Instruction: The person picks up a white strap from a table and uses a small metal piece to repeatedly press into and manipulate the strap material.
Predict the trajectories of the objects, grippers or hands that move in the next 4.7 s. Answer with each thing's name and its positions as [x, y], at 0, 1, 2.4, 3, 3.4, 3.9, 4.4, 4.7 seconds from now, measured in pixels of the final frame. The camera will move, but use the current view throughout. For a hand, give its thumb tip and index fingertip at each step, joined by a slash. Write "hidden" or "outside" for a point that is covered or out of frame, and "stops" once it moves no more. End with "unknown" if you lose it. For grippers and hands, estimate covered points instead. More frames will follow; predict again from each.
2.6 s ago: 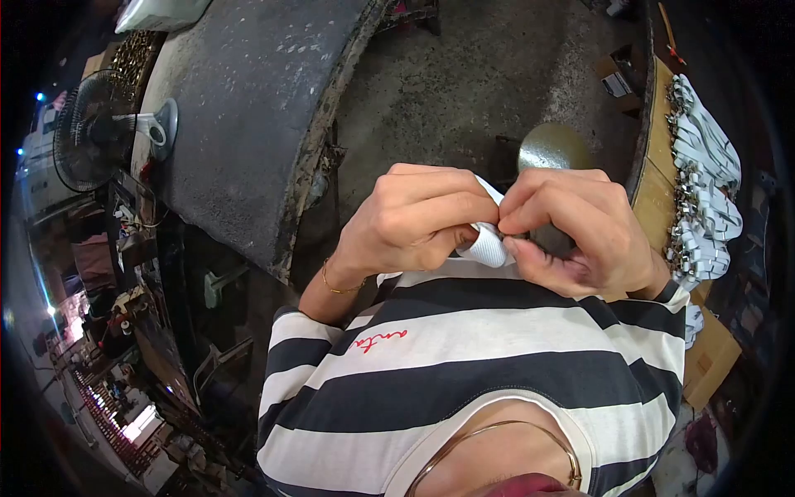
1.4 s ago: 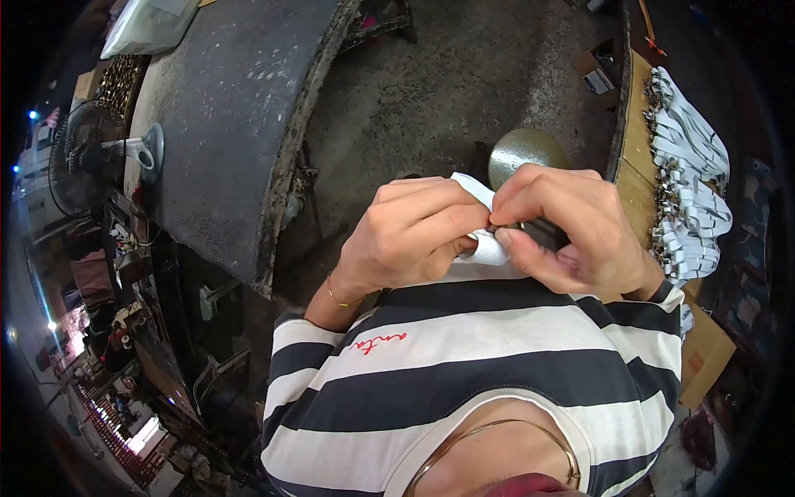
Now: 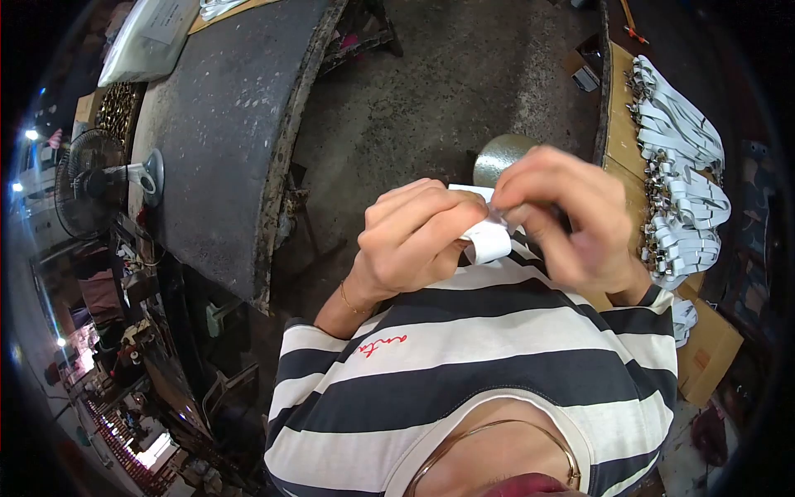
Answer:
white woven strap: [486, 231] [476, 233] [454, 238] [367, 236] [302, 245] [277, 239] [288, 219] [302, 225]
small metal piece: [501, 216] hidden [469, 199] [381, 257] [302, 253] [297, 231] [292, 212] [304, 213]
left hand: [457, 210]/[475, 203] [451, 210]/[475, 195] [427, 211]/[435, 202] [355, 226]/[347, 213] [304, 234]/[288, 225] [270, 228]/[262, 216] [279, 205]/[276, 194] [301, 206]/[291, 197]
right hand: [512, 211]/[507, 194] [489, 226]/[499, 218] [455, 203]/[458, 213] [393, 275]/[375, 253] [309, 258]/[294, 241] [296, 232]/[282, 232] [293, 214]/[295, 211] [315, 215]/[306, 209]

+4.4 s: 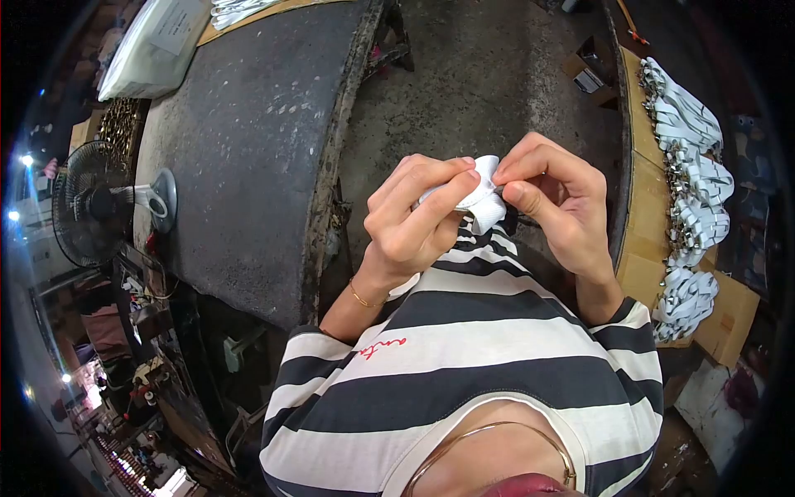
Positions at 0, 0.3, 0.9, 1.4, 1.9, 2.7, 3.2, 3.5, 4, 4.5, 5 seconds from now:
white woven strap: [483, 199] [495, 207] [543, 200] [592, 199] [635, 199] [669, 192] [686, 181] [684, 179] [679, 183] [637, 189] [529, 202]
small metal piece: [499, 189] [520, 189] [560, 189] hidden hidden hidden hidden hidden hidden hidden hidden
left hand: [445, 189]/[471, 168] [473, 190]/[490, 173] [507, 184]/[532, 165] [553, 182]/[581, 168] [598, 185]/[629, 170] [646, 177]/[669, 166] [664, 166]/[683, 160] [665, 165]/[682, 157] [658, 170]/[678, 162] [603, 168]/[628, 158] [490, 184]/[507, 169]
right hand: [501, 191]/[503, 188] [513, 194]/[513, 187] [562, 188]/[559, 177] [598, 181]/[601, 173] [647, 190]/[650, 183] [678, 180]/[681, 176] [697, 175]/[694, 169] [688, 165]/[687, 163] [685, 176]/[690, 170] [653, 168]/[646, 164] [529, 181]/[531, 178]

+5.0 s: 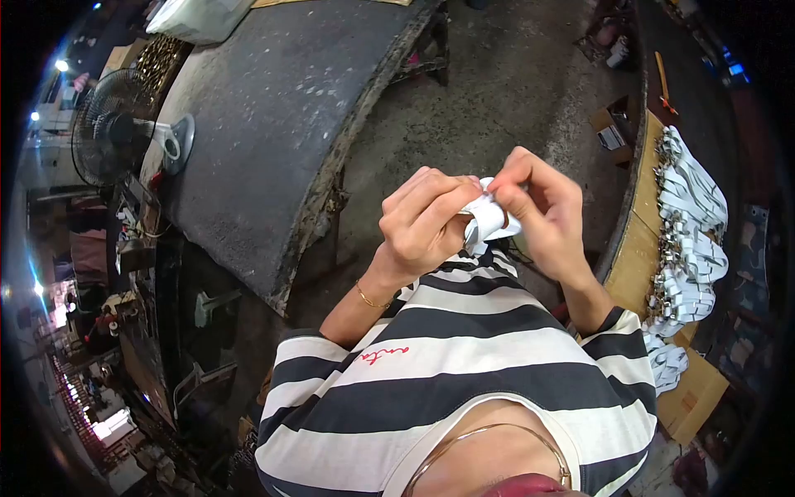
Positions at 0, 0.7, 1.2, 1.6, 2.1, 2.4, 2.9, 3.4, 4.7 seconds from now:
white woven strap: [487, 217] [431, 212] [463, 226] [532, 240] [610, 250] [632, 250] [628, 238] [623, 243] [612, 272]
small metal piece: hidden [463, 180] [505, 217] [558, 232] [626, 245] [646, 241] hidden hidden hidden
left hand: [458, 195]/[473, 184] [417, 194]/[426, 182] [437, 212]/[455, 198] [497, 223]/[529, 206] [581, 232]/[606, 221] [609, 234]/[630, 224] [609, 219]/[625, 212] [603, 231]/[619, 220] [589, 251]/[605, 246]
right hand: [489, 198]/[492, 197] [469, 166]/[454, 171] [500, 235]/[507, 201] [549, 245]/[561, 223] [619, 253]/[631, 236] [642, 246]/[652, 233] [634, 227]/[644, 224] [634, 236]/[636, 228] [622, 267]/[627, 260]

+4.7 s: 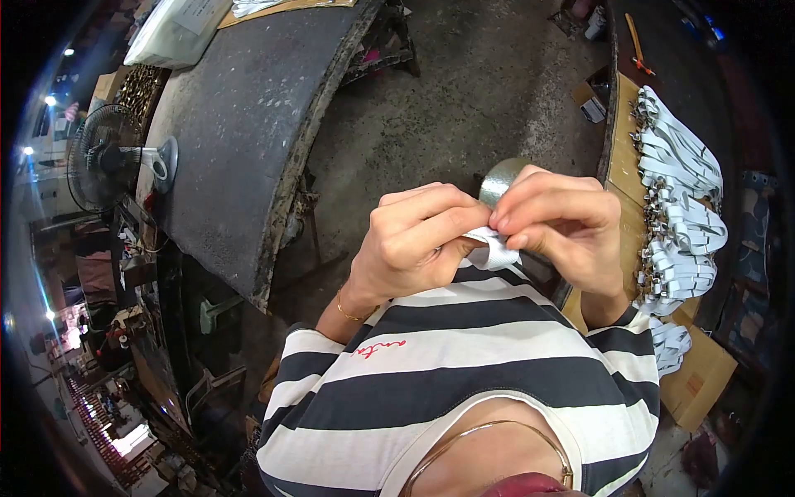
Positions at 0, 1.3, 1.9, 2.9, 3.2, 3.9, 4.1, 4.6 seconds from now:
white woven strap: [494, 246] [478, 228] [492, 203] [504, 199] [506, 199] [492, 206] [493, 206] [481, 224]
small metal piece: hidden hidden [526, 176] [516, 178] [515, 193] [543, 193] [553, 193] [537, 188]
left hand: [473, 225]/[484, 215] [460, 202]/[471, 191] [471, 193]/[478, 178] [492, 184]/[490, 169] [486, 184]/[492, 171] [467, 189]/[480, 174] [459, 195]/[474, 182] [455, 214]/[451, 209]
right hand: [506, 239]/[501, 229] [497, 214]/[496, 209] [524, 180]/[532, 173] [515, 177]/[523, 172] [517, 197]/[522, 184] [510, 200]/[517, 195] [538, 194]/[564, 182] [530, 200]/[534, 178]

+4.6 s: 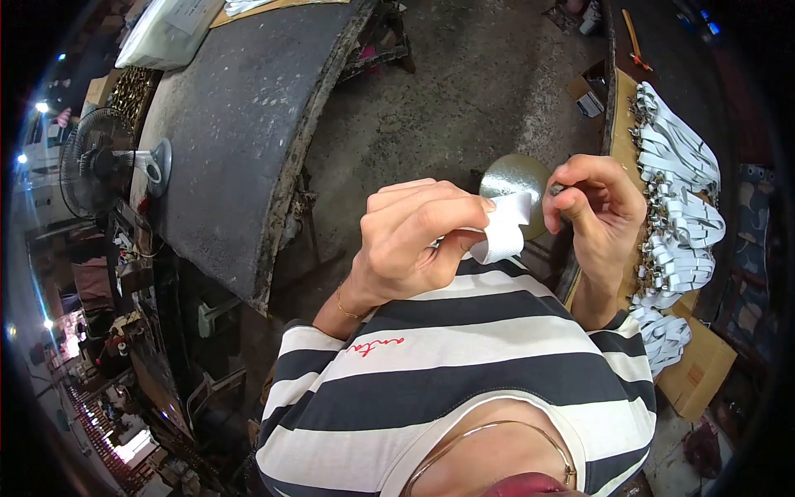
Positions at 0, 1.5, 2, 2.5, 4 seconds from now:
white woven strap: [503, 227] [317, 231] [339, 208] [346, 189] [484, 182]
small metal piece: [556, 190] [309, 220] [362, 231] [364, 253] hidden
left hand: [475, 216]/[476, 213] [329, 230]/[313, 219] [326, 211]/[316, 199] [333, 183]/[313, 188] [494, 198]/[455, 159]
right hand: [549, 202]/[554, 180] [304, 231]/[305, 206] [356, 240]/[362, 223] [364, 259]/[370, 242] [613, 265]/[617, 251]

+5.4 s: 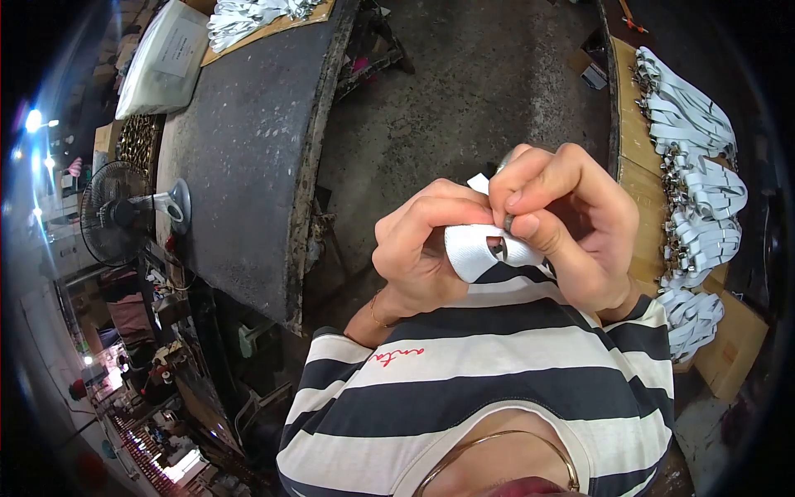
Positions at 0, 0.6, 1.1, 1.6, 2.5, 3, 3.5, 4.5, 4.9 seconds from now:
white woven strap: [484, 244] [482, 272] [487, 273] [491, 271] [490, 264] [478, 256] [464, 253] [529, 262] [557, 261]
small metal piece: [508, 222] [509, 244] [509, 260] [517, 256] [509, 252] [501, 241] [478, 219] [558, 241] [579, 258]
left hand: [508, 233]/[483, 212] [511, 269]/[494, 241] [501, 271]/[493, 242] [500, 266]/[496, 241] [506, 258]/[498, 235] [497, 251]/[484, 227] [485, 246]/[469, 221] [534, 246]/[529, 236] [557, 242]/[548, 234]
right hand: [505, 224]/[521, 219] [507, 259]/[509, 260] [508, 264]/[515, 258] [520, 265]/[528, 247] [511, 249]/[523, 248] [506, 236]/[516, 231] [480, 217]/[486, 201] [550, 245]/[567, 232] [582, 272]/[591, 255]

